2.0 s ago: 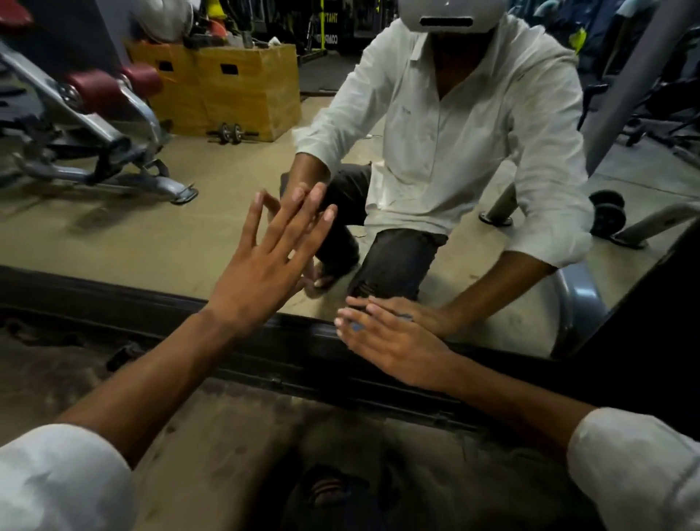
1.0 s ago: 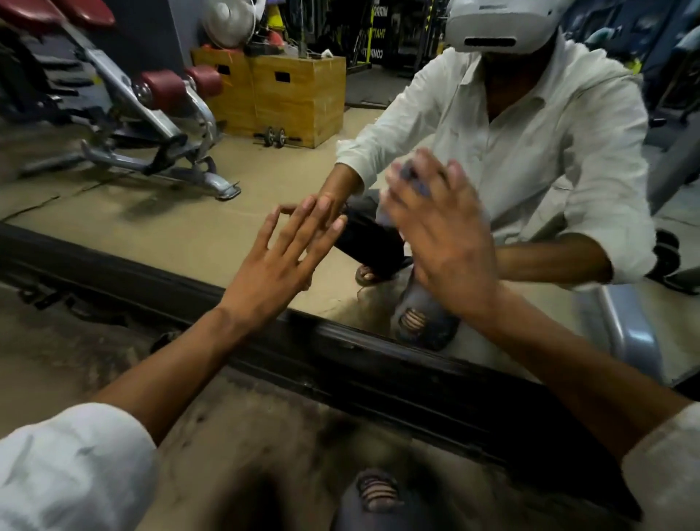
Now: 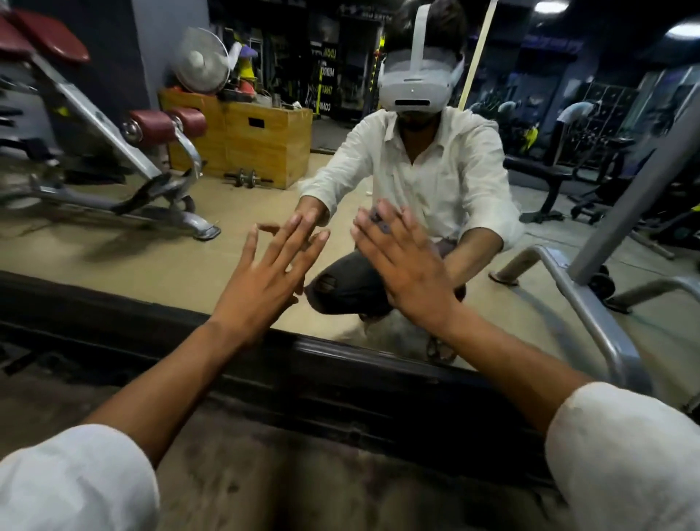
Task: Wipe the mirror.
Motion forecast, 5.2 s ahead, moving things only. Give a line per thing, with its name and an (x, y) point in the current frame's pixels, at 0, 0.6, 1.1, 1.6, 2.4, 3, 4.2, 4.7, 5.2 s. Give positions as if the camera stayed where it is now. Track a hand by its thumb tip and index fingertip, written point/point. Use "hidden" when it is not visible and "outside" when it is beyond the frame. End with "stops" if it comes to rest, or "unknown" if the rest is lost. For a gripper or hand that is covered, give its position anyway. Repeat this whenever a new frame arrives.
small blue-grey cloth: (383, 224) (344, 194) (313, 324) (278, 195) (236, 273) (242, 316) (161, 176) (141, 50) (110, 99)
left hand: (291, 297)/(315, 227) (262, 289)/(265, 217) (219, 304)/(245, 247) (214, 296)/(216, 224) (165, 319)/(181, 249) (172, 318)/(157, 250) (115, 224)/(89, 138) (90, 181)/(77, 90) (85, 188)/(64, 100)
right hand: (382, 259)/(358, 223) (352, 215)/(329, 186) (308, 349)/(281, 336) (284, 226)/(254, 188) (230, 300)/(202, 268) (234, 343)/(206, 315) (164, 196)/(126, 164) (167, 97)/(111, 29) (134, 143)/(81, 87)

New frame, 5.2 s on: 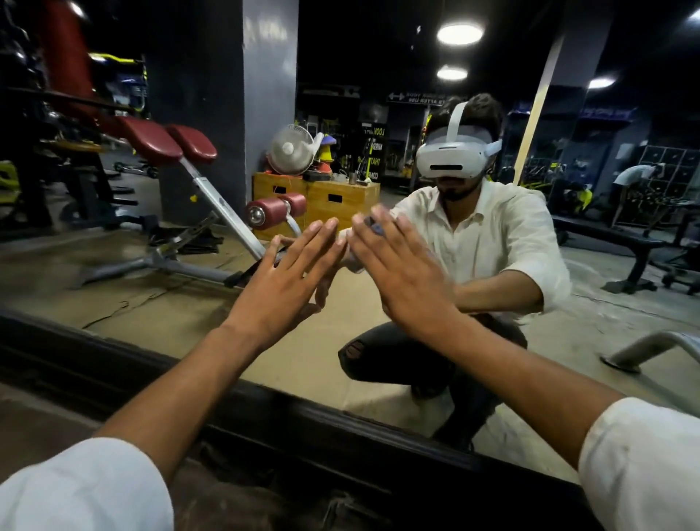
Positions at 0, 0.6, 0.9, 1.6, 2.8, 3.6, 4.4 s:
small blue-grey cloth: (377, 232) (362, 309) (361, 351) (319, 373) (289, 238) (264, 305) (211, 319)
left hand: (318, 303)/(334, 233) (299, 386)/(303, 317) (298, 390)/(304, 321) (258, 344)/(274, 281) (215, 286)/(226, 217) (208, 345)/(207, 283) (168, 320)/(152, 252)
right hand: (386, 268)/(360, 224) (372, 328)/(346, 301) (358, 369)/(335, 340) (313, 405)/(289, 375) (287, 259)/(277, 225) (258, 325)/(240, 299) (199, 339)/(192, 317)

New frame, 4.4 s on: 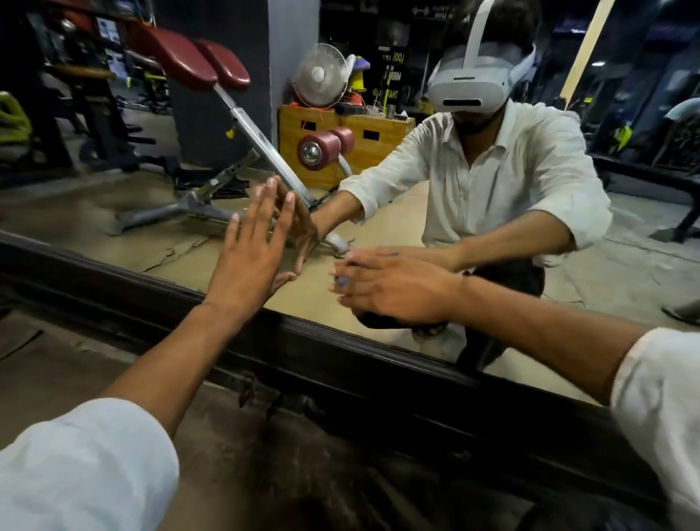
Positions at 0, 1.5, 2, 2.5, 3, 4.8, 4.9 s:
small blue-grey cloth: (361, 276) (301, 166) (290, 62) (263, 66) (255, 278) (172, 167) (154, 90)
left hand: (293, 276)/(284, 192) (226, 221)/(214, 128) (210, 185)/(194, 81) (203, 195)/(186, 90) (193, 257)/(190, 187) (103, 237)/(90, 156) (87, 213)/(67, 130)
right hand: (354, 300)/(334, 273) (302, 187)/(287, 155) (285, 99)/(279, 47) (267, 91)/(258, 47) (250, 299)/(228, 277) (161, 192)/(147, 170) (143, 108)/(127, 76)

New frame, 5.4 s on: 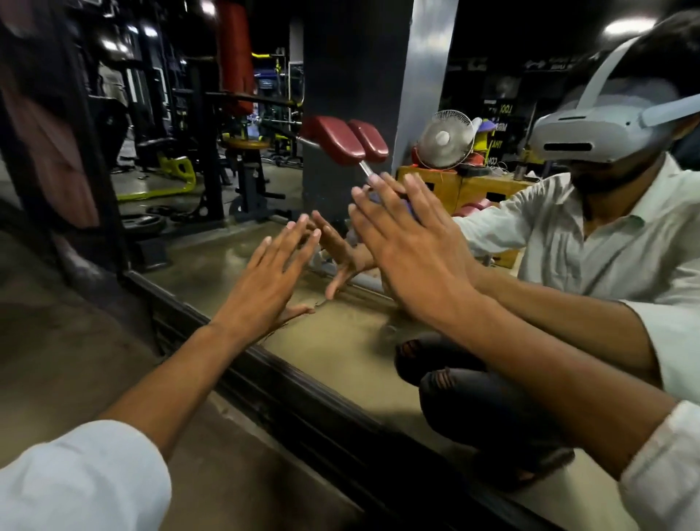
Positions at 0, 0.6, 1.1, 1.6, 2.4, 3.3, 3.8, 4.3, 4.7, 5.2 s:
small blue-grey cloth: (394, 208) (334, 301) (334, 357) (328, 257) (272, 272) (240, 129) (233, 253) (227, 306) (215, 310) (217, 310)
left hand: (315, 311)/(313, 228) (302, 291)/(293, 212) (299, 311)/(295, 233) (291, 308)/(289, 238) (250, 331)/(242, 274) (220, 235)/(205, 163) (213, 275)/(207, 215) (212, 301)/(208, 259) (193, 321)/(198, 276) (185, 301)/(191, 269)
right hand: (367, 242)/(363, 202) (324, 328)/(306, 298) (338, 372)/(317, 349) (321, 279)/(311, 244) (268, 293)/(254, 265) (246, 161)/(228, 125) (227, 271)/(216, 247) (219, 325)/(213, 305) (211, 329)/(205, 314) (208, 328)/(198, 310)

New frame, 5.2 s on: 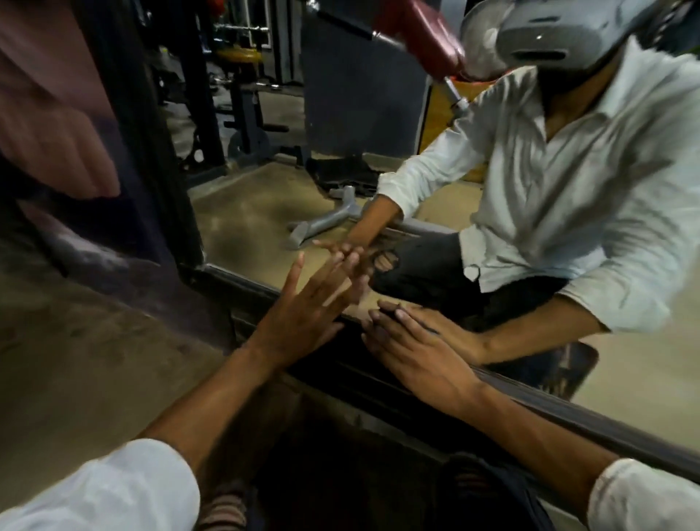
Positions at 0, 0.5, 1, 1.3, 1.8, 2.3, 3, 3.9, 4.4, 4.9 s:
small blue-grey cloth: (399, 323) (430, 151) (400, 141) (388, 156) (330, 229) (289, 240) (170, 82) (260, 231) (338, 288) (293, 133)
left hand: (339, 313)/(359, 267) (343, 229)/(354, 143) (327, 233)/(345, 147) (318, 246)/(321, 174) (278, 274)/(275, 207) (237, 276)/(238, 202) (199, 265)/(189, 198) (254, 302)/(237, 243) (294, 319)/(247, 257) (275, 231)/(235, 148)
right hand: (393, 352)/(368, 325) (416, 186)/(398, 141) (388, 177)/(371, 137) (379, 190)/(359, 144) (328, 249)/(311, 221) (287, 263)/(267, 241) (160, 111)/(134, 66) (260, 256)/(242, 232) (344, 312)/(318, 291) (292, 171)/(276, 128)

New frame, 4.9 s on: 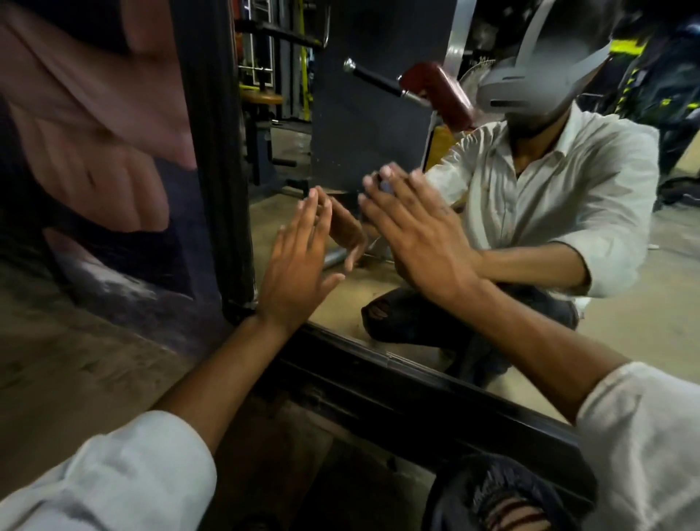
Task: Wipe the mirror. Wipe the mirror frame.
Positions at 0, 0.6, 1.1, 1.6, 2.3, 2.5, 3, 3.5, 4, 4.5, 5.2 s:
small blue-grey cloth: (385, 192) (318, 318) (253, 357) (208, 280) outside outside outside outside outside outside hidden
left hand: (346, 277)/(322, 201) (302, 331)/(310, 324) (238, 355)/(241, 348) (183, 288)/(189, 291) unknown
right hand: (381, 225)/(369, 186) (326, 301)/(319, 301) (254, 345)/(260, 324) (226, 243)/(211, 265) outside outside outside outside outside outside unknown

